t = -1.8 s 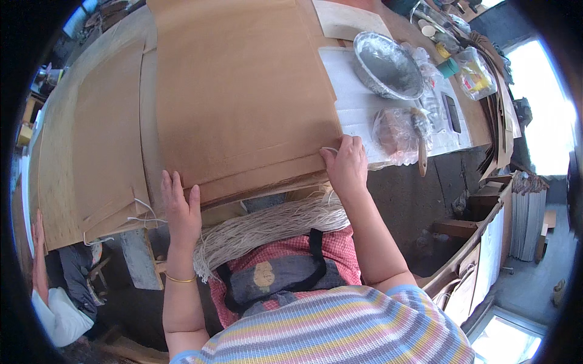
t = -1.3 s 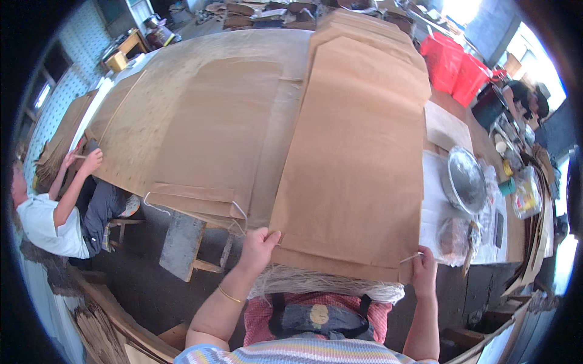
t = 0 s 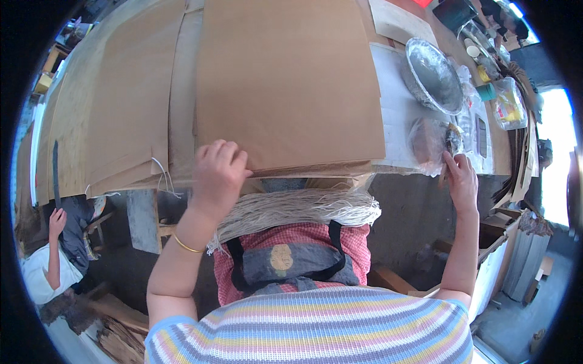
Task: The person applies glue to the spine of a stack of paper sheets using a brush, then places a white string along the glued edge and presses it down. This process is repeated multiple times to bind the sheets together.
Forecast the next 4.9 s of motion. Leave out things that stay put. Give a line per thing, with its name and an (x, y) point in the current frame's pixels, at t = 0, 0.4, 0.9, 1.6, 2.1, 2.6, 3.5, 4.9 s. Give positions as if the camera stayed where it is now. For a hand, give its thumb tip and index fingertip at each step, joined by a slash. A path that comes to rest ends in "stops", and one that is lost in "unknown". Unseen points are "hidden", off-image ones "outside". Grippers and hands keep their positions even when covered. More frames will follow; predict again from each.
wooden-handled glue brush: (451, 150) (446, 173) (270, 140) (390, 122) (452, 153) stops
brown paper sheet: (290, 82) (290, 82) (290, 82) (290, 82) (290, 82) (290, 82) (290, 82) (283, 70)
white string: hidden hidden (277, 198) (283, 197) (295, 236) (300, 146) (297, 144) (288, 144)
left hand: (248, 176)/(245, 153) (259, 229)/(255, 222) (236, 198)/(234, 191) (224, 192)/(226, 186) (236, 249)/(232, 250) (196, 160)/(193, 159) (220, 166)/(233, 151) (225, 148)/(217, 147)
right hand: (454, 171)/(449, 151) (453, 156)/(453, 157) (262, 134)/(270, 137) (391, 109)/(389, 119) (407, 195)/(405, 177) (389, 151)/(386, 146) (360, 149)/(382, 146) (352, 131)/(357, 122)

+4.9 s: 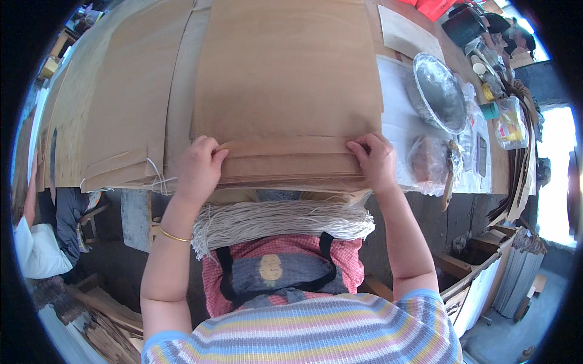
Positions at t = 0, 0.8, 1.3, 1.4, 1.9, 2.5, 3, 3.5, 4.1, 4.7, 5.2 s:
wooden-handled glue brush: (451, 173) (451, 173) (451, 173) (451, 173) (451, 173) (453, 172) (457, 112) (458, 112) (277, 164) (340, 151) (450, 149)
brown paper sheet: (288, 77) (299, 66) (285, 62) (265, 62) (128, 85) (138, 79) stops
white string: (287, 154) (298, 159) (292, 192) (262, 191) (128, 167) hidden hidden hidden hidden hidden hidden
left hand: (223, 152)/(215, 151) (219, 160)/(206, 140) (203, 181)/(201, 182) (179, 184)/(179, 188) (84, 167)/(86, 173) (211, 183)/(207, 179) (255, 186)/(247, 170) (236, 232)/(237, 228) (222, 212)/(221, 207) (226, 204)/(224, 203) (218, 203)/(216, 205)
right hand: (353, 144)/(359, 136) (368, 153)/(382, 143) (380, 178)/(379, 165) (354, 173)/(351, 163) (177, 148)/(181, 135) (447, 194)/(446, 173) (454, 107)/(455, 114) (458, 100)/(460, 114) (271, 173)/(271, 163) (335, 146)/(340, 152) (449, 150)/(449, 144)

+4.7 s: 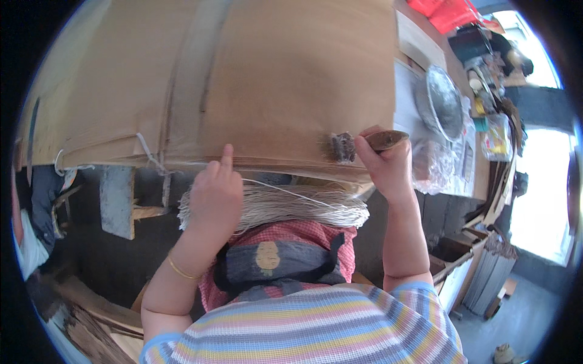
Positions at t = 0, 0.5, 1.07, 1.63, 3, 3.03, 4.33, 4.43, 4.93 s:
wooden-handled glue brush: (363, 144) (454, 156) (448, 179) stops
brown paper sheet: (301, 80) (301, 80) (301, 80) (301, 80) (301, 80) (301, 80) (324, 55) (322, 50) (316, 41)
white string: (287, 191) (283, 192) (283, 255) (305, 140) (314, 144) (314, 145) (306, 152) (307, 150) (303, 185)
left hand: (230, 188)/(228, 187) (220, 187)/(218, 188) (212, 261)/(201, 257) (213, 135)/(210, 136) (218, 154)/(232, 138) (220, 154)/(234, 138) (229, 142)/(209, 114) (231, 141)/(211, 113) (215, 166)/(214, 165)
right hand: (357, 139)/(360, 145) (452, 156)/(452, 150) (337, 249)/(330, 241) (371, 152)/(377, 147) (368, 158)/(383, 158) (370, 157)/(385, 158) (369, 150)/(383, 144) (368, 150)/(380, 146) (388, 179)/(385, 169)

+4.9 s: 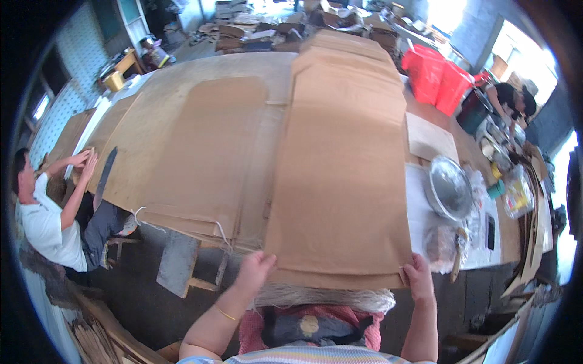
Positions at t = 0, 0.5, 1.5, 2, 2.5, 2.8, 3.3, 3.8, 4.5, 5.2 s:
wooden-handled glue brush: (459, 252) (459, 252) (461, 257) (458, 196) (472, 197) (367, 252) (327, 245) (397, 241) (455, 254) (455, 254)
brown paper sheet: (342, 168) (210, 136) (212, 150) stops
white string: (337, 273) (193, 216) hidden hidden hidden hidden hidden hidden hidden hidden
white string: hidden hidden hidden hidden hidden hidden (320, 278) (324, 279) (345, 313) (340, 240)
left hand: (273, 254)/(272, 254) (138, 193)/(139, 199) (313, 260)/(315, 246) (298, 296)/(301, 287) (285, 299)/(288, 294) (279, 298)/(280, 296) (285, 273)/(281, 269) (278, 270)/(276, 270) (310, 329)/(310, 324) (277, 234)/(276, 229)
right hand: (406, 265)/(403, 257) (249, 216)/(250, 210) (456, 273)/(456, 261) (459, 188)/(462, 196) (479, 181)/(478, 194) (364, 260)/(364, 249) (321, 250)/(321, 243) (393, 237)/(398, 242) (378, 302)/(372, 292) (394, 245)/(401, 241)

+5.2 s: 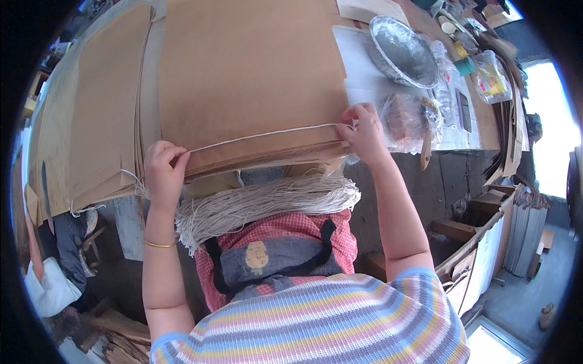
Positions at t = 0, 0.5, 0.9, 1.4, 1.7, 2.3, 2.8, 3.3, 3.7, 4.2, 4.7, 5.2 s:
wooden-handled glue brush: (428, 132) (428, 132) (428, 132) (428, 132) (428, 132) (428, 132) (428, 132) (428, 132) (428, 132) (429, 133) (425, 66) (427, 63)
brown paper sheet: (252, 80) (252, 80) (252, 80) (244, 69) (245, 63) (254, 55) (233, 46) (88, 100) (91, 110) (108, 104) stops
white string: (261, 135) (263, 136) (263, 137) (253, 141) (254, 139) (269, 144) (267, 178) (108, 184) (106, 188) hidden hidden hidden
left hand: (185, 156)/(180, 150) (187, 159)/(185, 150) (186, 161)/(186, 153) (191, 158)/(185, 151) (193, 148)/(183, 143) (213, 167)/(174, 140) (194, 178)/(193, 182) (64, 198)/(68, 205) (68, 198)/(66, 202) (234, 178)/(225, 155) (236, 195)/(228, 180) (225, 224)/(226, 220)
right hand: (339, 126)/(347, 120) (341, 133)/(353, 127) (335, 141)/(349, 132) (321, 120)/(324, 117) (317, 121)/(325, 96) (333, 126)/(349, 116) (360, 139)/(356, 137) (152, 156)/(151, 149) (130, 173)/(141, 158) (439, 159)/(430, 132) (420, 60)/(419, 65) (427, 57)/(429, 69)

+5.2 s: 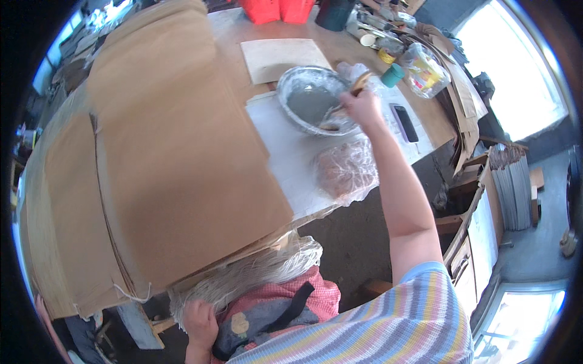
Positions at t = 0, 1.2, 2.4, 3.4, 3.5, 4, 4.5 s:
wooden-handled glue brush: (346, 100) (242, 221) (358, 171) stops
brown paper sheet: (180, 159) (180, 159) (180, 159) (180, 159) (180, 159) (180, 159) (189, 180)
white string: hidden (221, 278) (216, 266) (214, 238) (214, 239) stops
left hand: (211, 308)/(210, 305) (185, 295)/(181, 293) (134, 296)/(134, 294) (161, 269)/(157, 264) (160, 269)/(157, 263) (170, 276)/(171, 264) (161, 258)/(154, 256)
right hand: (344, 95)/(351, 104) (236, 223)/(239, 223) (305, 230)/(300, 226) (283, 209)/(291, 192) (280, 208)/(286, 191) (272, 210)/(275, 200) (265, 203)/(263, 186)

